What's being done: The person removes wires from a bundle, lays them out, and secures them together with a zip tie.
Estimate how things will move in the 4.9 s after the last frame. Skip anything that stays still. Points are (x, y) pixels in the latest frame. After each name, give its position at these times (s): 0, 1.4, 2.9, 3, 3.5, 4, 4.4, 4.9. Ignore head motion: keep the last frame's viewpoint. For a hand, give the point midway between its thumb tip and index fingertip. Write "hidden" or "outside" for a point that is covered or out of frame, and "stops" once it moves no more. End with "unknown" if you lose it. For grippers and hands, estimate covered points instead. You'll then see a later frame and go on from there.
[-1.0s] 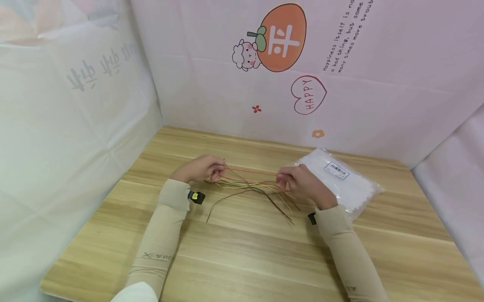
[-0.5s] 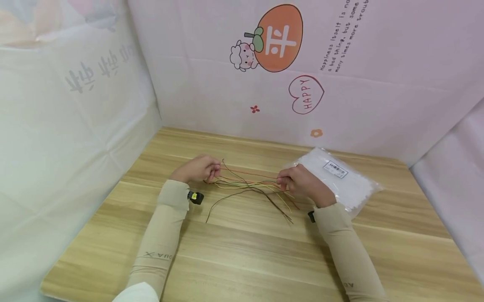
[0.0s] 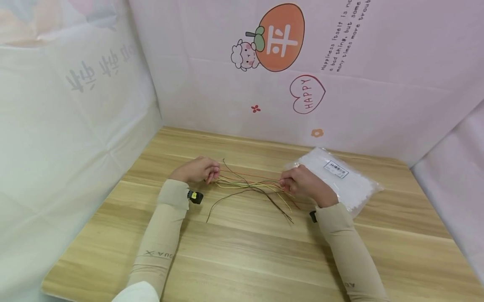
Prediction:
left hand: (219, 174) (224, 180) (241, 189) stops
right hand: (287, 185) (284, 190) (325, 184) (325, 184) (322, 186) (325, 185) (325, 178) (322, 163)

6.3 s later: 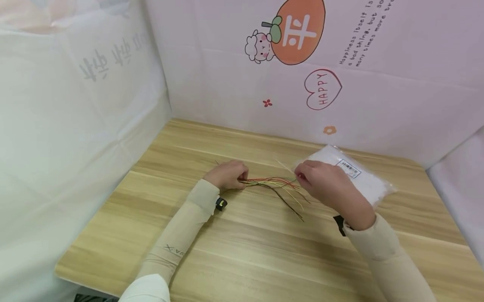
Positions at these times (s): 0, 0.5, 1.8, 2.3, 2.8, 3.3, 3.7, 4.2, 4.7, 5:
white zip tie: (292, 172) hidden hidden (264, 190) (265, 202) (265, 199) (267, 200) (264, 196) (261, 185) (260, 179)
left hand: (249, 185) (250, 185) (250, 186) (252, 184) (254, 176) (254, 172) (256, 173) (259, 167) (264, 160) (264, 162)
right hand: (307, 178) (299, 192) (284, 196) (276, 196) (273, 194) (282, 227) (284, 227) (280, 220) (278, 198) (271, 182)

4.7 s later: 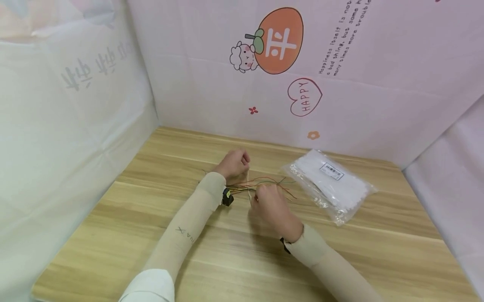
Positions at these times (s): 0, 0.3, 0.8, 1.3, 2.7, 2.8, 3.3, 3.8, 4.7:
left hand: (252, 164) (252, 167) (251, 171) (251, 172) (253, 173) (252, 173) (253, 172) (253, 176) (253, 180)
right hand: (264, 201) (258, 186) (255, 175) (254, 171) (252, 170) (252, 171) (254, 172) stops

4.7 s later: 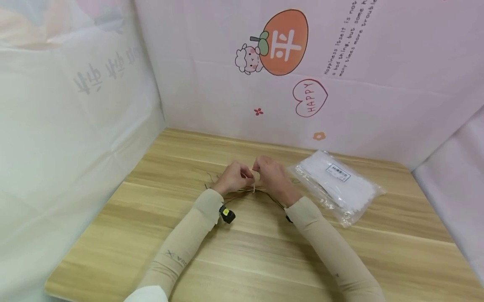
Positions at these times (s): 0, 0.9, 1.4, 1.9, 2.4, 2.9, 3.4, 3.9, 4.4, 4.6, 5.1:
bundle of thin colored wires: (253, 190) (257, 186) (256, 186) (253, 175) (255, 175) (252, 179) (250, 179) (249, 178) (252, 180) (252, 182) (250, 185)
white zip tie: (254, 182) (259, 169) (257, 165) (247, 154) (251, 157) (248, 167) (248, 170) (244, 168) (246, 169) (248, 173) (246, 174)
left hand: (258, 180) (257, 186) (256, 190) (253, 180) (252, 180) (247, 181) (235, 182) (229, 180) (228, 183) (225, 185) (220, 187)
right hand: (262, 171) (264, 151) (270, 145) (265, 179) (268, 179) (267, 183) (271, 185) (280, 185) (287, 187) (288, 189) (288, 194)

